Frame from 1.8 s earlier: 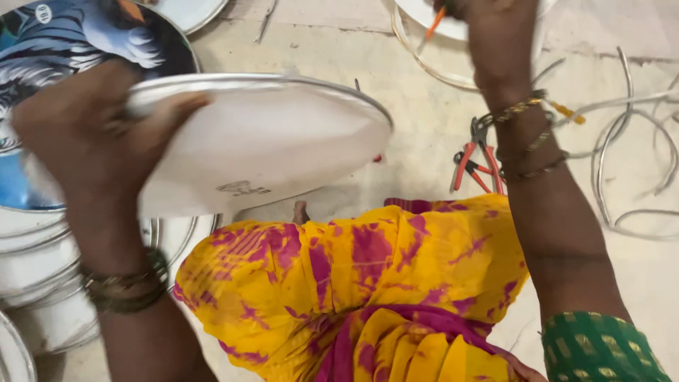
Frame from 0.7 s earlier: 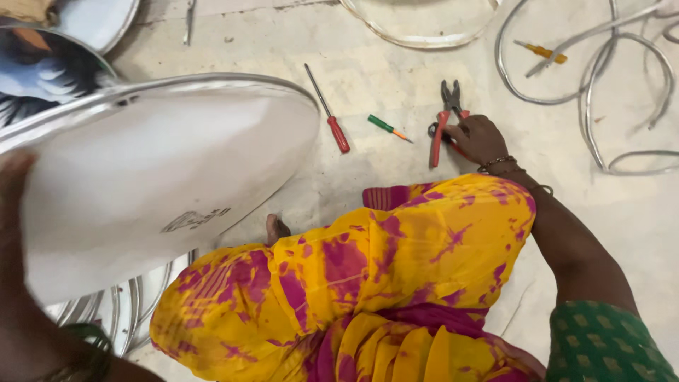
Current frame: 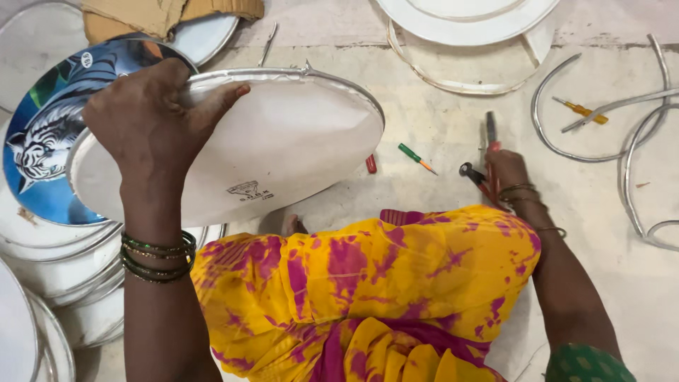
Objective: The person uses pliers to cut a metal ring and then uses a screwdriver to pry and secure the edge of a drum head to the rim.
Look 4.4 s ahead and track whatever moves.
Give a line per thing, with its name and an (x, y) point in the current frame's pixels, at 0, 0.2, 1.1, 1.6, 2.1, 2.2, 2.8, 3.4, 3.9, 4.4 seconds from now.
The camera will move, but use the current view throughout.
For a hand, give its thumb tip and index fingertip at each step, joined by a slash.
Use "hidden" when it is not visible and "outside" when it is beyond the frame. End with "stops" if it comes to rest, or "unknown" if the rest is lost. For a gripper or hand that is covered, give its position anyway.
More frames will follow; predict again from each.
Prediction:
white drum head with metal rim: (228, 149) (229, 150) (230, 149) (248, 147) (211, 152) (200, 157) (188, 179) (176, 180) (180, 198) (188, 190)
large red-handled pliers: (493, 154) (535, 120) (392, 91) (391, 70) (295, 104) (288, 119) (278, 146) (215, 127) (278, 159) (257, 172)
left hand: (241, 96)/(181, 111) (252, 88)/(189, 101) (301, 50)/(244, 65) (325, 35)/(278, 49) (256, 59)/(194, 73) (235, 85)/(176, 93) (198, 136)/(145, 146) (173, 108)/(119, 153) (184, 159)/(123, 178) (181, 150)/(124, 163)
right hand: (489, 156)/(486, 155) (531, 126)/(522, 118) (421, 111)/(415, 76) (428, 97)/(422, 64) (412, 103)/(365, 34) (411, 118)/(358, 52) (403, 151)/(343, 86) (340, 103)/(302, 52) (392, 165)/(333, 99) (375, 185)/(319, 109)

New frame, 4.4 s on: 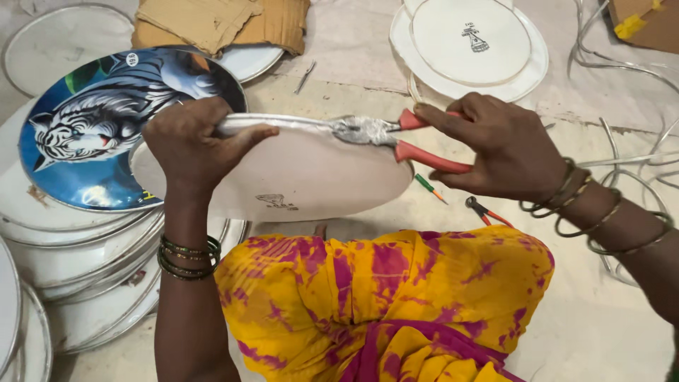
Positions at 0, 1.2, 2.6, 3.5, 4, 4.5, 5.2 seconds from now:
large red-handled pliers: (407, 137) (411, 86) (435, 143) (443, 155) (456, 130) (459, 128) (461, 116)
left hand: (280, 130)/(223, 133) (283, 106)/(223, 121) (292, 140)/(239, 126) (306, 133)/(249, 131) (303, 131)/(246, 133) (310, 131)/(249, 138) (313, 130)/(254, 142)
right hand: (443, 183)/(419, 112) (470, 97)/(437, 77) (482, 166)/(439, 140) (459, 180)/(438, 170) (472, 164)/(462, 157) (481, 162)/(467, 151) (468, 138)/(466, 133)

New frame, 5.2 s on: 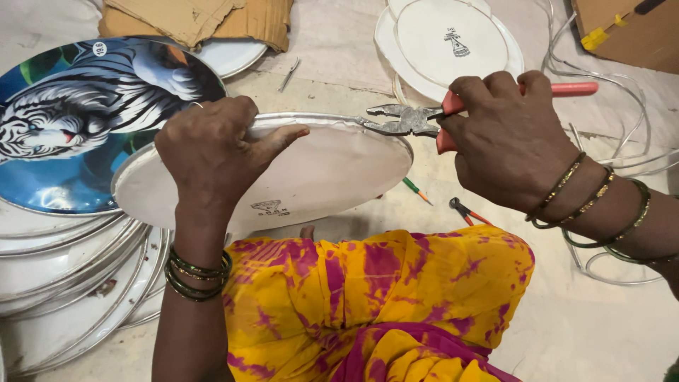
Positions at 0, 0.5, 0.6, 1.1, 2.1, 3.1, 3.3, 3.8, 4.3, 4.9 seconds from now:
white drum head with metal rim: (263, 172) (267, 178) (268, 180) (258, 174) (238, 197) (234, 186) (240, 194) (261, 203) (238, 198) (247, 195)
large red-handled pliers: (450, 121) (445, 97) (443, 93) (414, 84) (375, 158) (338, 124) (358, 138) (376, 156) (348, 141) (358, 173)
left hand: (303, 131)/(241, 143) (324, 119)/(264, 137) (327, 118)/(270, 135) (298, 106)/(237, 129) (226, 173)/(155, 182) (210, 131)/(147, 164) (222, 148)/(159, 169) (228, 184)/(164, 188) (225, 139)/(166, 165) (288, 141)/(227, 147)
right hand: (457, 143)/(454, 137) (446, 118)/(448, 120) (442, 109)/(447, 106) (444, 103)/(447, 81) (408, 193)/(392, 129) (359, 150)/(360, 104) (380, 174)/(376, 114) (424, 197)/(377, 125) (360, 175)/(352, 110) (390, 177)/(399, 184)

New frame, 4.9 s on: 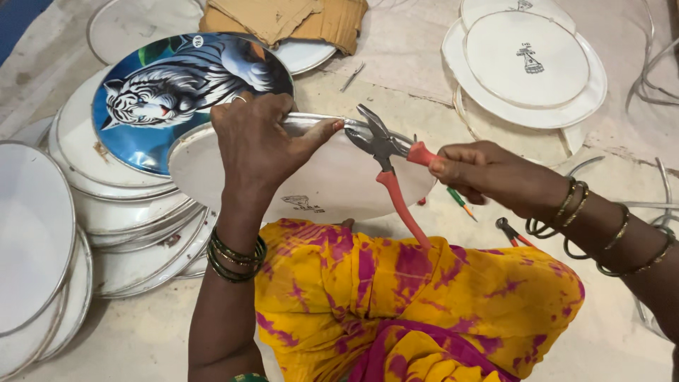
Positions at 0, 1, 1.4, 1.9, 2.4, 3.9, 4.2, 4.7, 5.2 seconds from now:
white drum head with metal rim: (301, 168) (297, 167) (295, 164) (297, 169) (310, 176) (326, 179) (311, 174) (283, 167) (319, 158)
large red-handled pliers: (403, 164) (435, 166) (412, 127) (411, 115) (439, 92) (511, 114) (496, 124) (565, 222) (553, 247)
left hand: (343, 125)/(291, 125) (343, 122)/(296, 123) (345, 119)/(298, 122) (360, 125)/(312, 127) (385, 133)/(340, 132) (417, 149)/(375, 141) (367, 126)/(324, 121) (249, 138)/(229, 138) (294, 125)/(262, 125)
right hand: (434, 170)/(442, 181) (462, 219)/(444, 189) (478, 171)/(486, 151) (519, 136)/(498, 99) (513, 117)/(495, 104) (532, 142)/(537, 123) (509, 167)/(508, 134) (549, 251)/(557, 242) (522, 234)/(533, 239)

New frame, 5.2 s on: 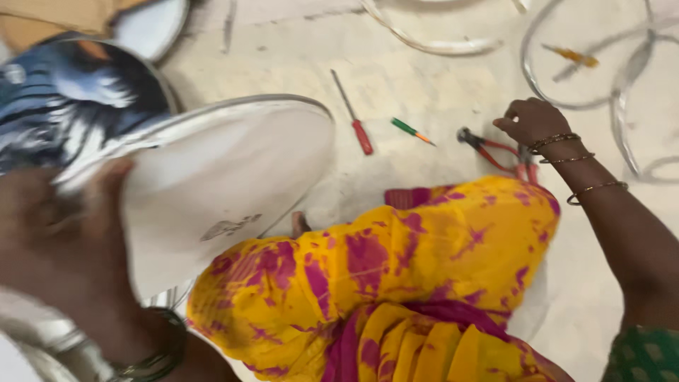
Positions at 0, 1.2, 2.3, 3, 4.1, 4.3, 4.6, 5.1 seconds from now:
white drum head with metal rim: (191, 196) (168, 117) (263, 133) (247, 182) (246, 180) stops
green and orange screwdriver: (412, 132) (336, 118) (418, 82) (347, 150) (329, 137) (322, 136) (308, 145) (286, 131)
left hand: (121, 182)/(76, 205) (117, 108)/(83, 107) (162, 170)/(104, 154) (210, 132)/(192, 148) (213, 122)/(193, 141) (219, 123)/(197, 122) (221, 120)/(205, 112) (210, 116)/(197, 114)
right hand: (495, 129)/(509, 128) (362, 109)/(362, 97) (440, 81)/(446, 75) (375, 144)/(383, 120) (356, 132)/(355, 108) (340, 137)/(341, 105) (311, 144)/(309, 101) (298, 137)/(294, 95)

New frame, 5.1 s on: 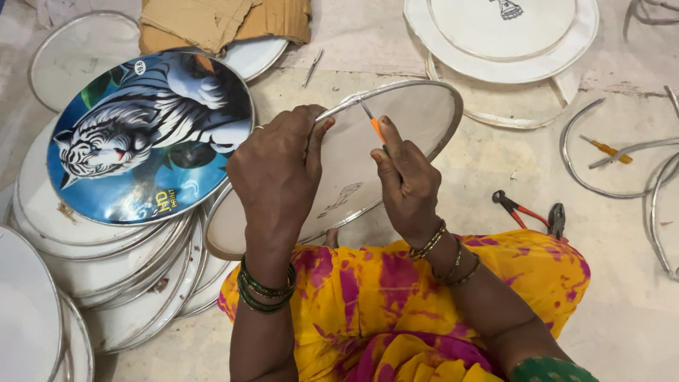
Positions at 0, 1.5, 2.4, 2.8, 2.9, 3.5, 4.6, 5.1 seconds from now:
white drum head with metal rim: (334, 170) (328, 164) (329, 162) (328, 162) (327, 162) (321, 166) (301, 178) (317, 206)
green and orange screwdriver: (383, 138) (375, 128) (368, 129) (367, 127) (365, 127) (359, 134) (349, 131) (362, 152)
left hand: (326, 119)/(315, 116) (321, 113)/(307, 117) (315, 112)/(298, 120) (313, 112)/(297, 122) (313, 111)/(296, 120) (281, 117)/(273, 123) (281, 136)/(271, 138) (293, 179)/(293, 171)
right hand: (375, 153)/(384, 119) (366, 139)/(372, 107) (367, 134)/(358, 110) (359, 135)/(363, 105) (362, 135)/(357, 109) (359, 135)/(345, 129) (353, 141)/(353, 132) (371, 173)/(367, 157)

